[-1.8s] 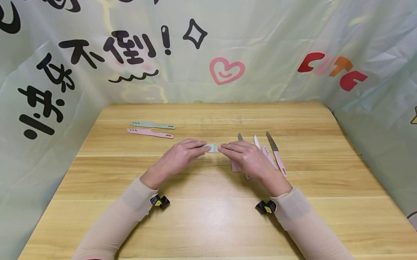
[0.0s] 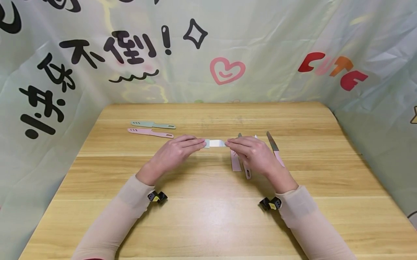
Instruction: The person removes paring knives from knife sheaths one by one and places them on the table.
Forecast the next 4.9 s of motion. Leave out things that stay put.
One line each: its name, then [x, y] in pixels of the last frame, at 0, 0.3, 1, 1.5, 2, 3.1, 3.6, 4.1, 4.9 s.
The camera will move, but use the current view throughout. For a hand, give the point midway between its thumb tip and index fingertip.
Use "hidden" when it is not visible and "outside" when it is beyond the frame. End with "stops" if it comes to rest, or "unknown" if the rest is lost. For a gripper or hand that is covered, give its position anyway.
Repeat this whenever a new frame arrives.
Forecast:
green knife sheath: [206, 144] [204, 142] [202, 142] [200, 144] [197, 143] [196, 143] [200, 145] [203, 147] [203, 149]
right hand: [234, 148] [235, 147] [236, 147] [236, 148] [235, 148] [234, 145] [233, 149] [230, 154] [227, 154]

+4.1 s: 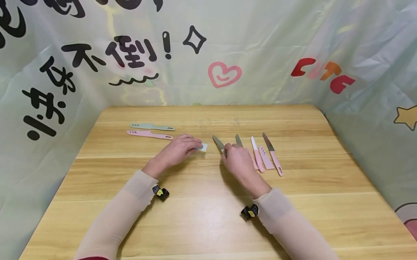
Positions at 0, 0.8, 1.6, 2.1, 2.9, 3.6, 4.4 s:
green knife sheath: [202, 147] [203, 150] [208, 152] [213, 154] [221, 160] [220, 160] [214, 152]
left hand: [203, 150] [205, 150] [210, 152] [213, 154] [220, 164] [220, 167] [198, 152]
right hand: [228, 154] [225, 154] [225, 156] [231, 151] [239, 146] [231, 142] [210, 141]

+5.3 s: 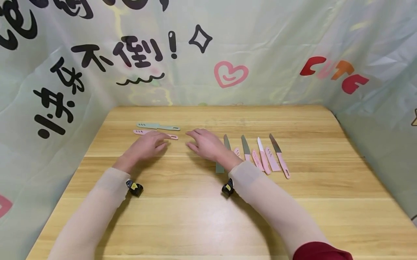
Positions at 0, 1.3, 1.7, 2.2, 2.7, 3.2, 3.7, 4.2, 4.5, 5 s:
pink-handled paring knife: [166, 136] [158, 134] [159, 137] [164, 139] [172, 136] [184, 138] [193, 142] [201, 144] [206, 146] [215, 148]
pink knife sheath: [143, 132] [148, 133] [150, 135] [154, 138] [162, 136] [173, 138] [183, 142] [192, 144] [196, 146] [204, 147]
left hand: [172, 141] [152, 133] [151, 135] [156, 138] [163, 137] [175, 140] [184, 144] [193, 146] [198, 147] [206, 148]
right hand: [189, 139] [172, 138] [174, 140] [178, 139] [186, 137] [193, 140] [199, 144] [206, 146] [211, 148] [218, 150]

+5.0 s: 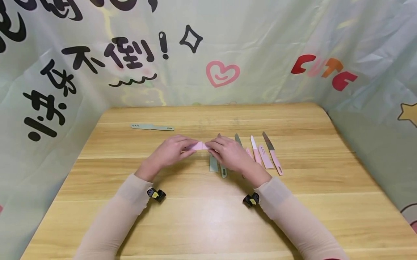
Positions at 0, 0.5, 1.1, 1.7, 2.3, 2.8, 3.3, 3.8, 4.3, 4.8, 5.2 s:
pink-handled paring knife: [204, 146] [207, 146] [209, 146] [208, 145] [210, 144] [210, 143] [211, 143] [212, 142] [214, 142] stops
right hand: [210, 149] [214, 148] [215, 148] [215, 148] [217, 147] stops

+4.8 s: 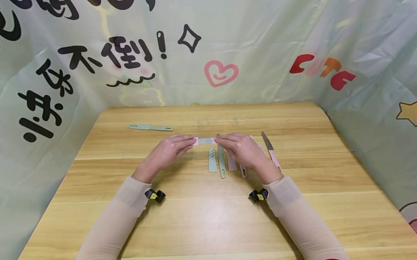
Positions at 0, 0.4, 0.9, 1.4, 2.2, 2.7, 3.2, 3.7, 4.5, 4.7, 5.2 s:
pink-handled paring knife: [214, 141] [216, 140] [217, 138] [220, 137] [224, 134] [223, 134] [219, 139] [214, 141] [202, 149] [200, 149] [200, 152]
pink knife sheath: [195, 142] [194, 141] [193, 140] [191, 138] [187, 137] [185, 137] [185, 141] [185, 144] [185, 146] stops
left hand: [197, 144] [196, 144] [195, 144] [193, 143] [188, 140] [188, 140] [188, 144] [188, 147] stops
right hand: [221, 144] [223, 143] [224, 142] [227, 140] [231, 137] [231, 137] [224, 142] [218, 144] [208, 150] [205, 152] [202, 147]

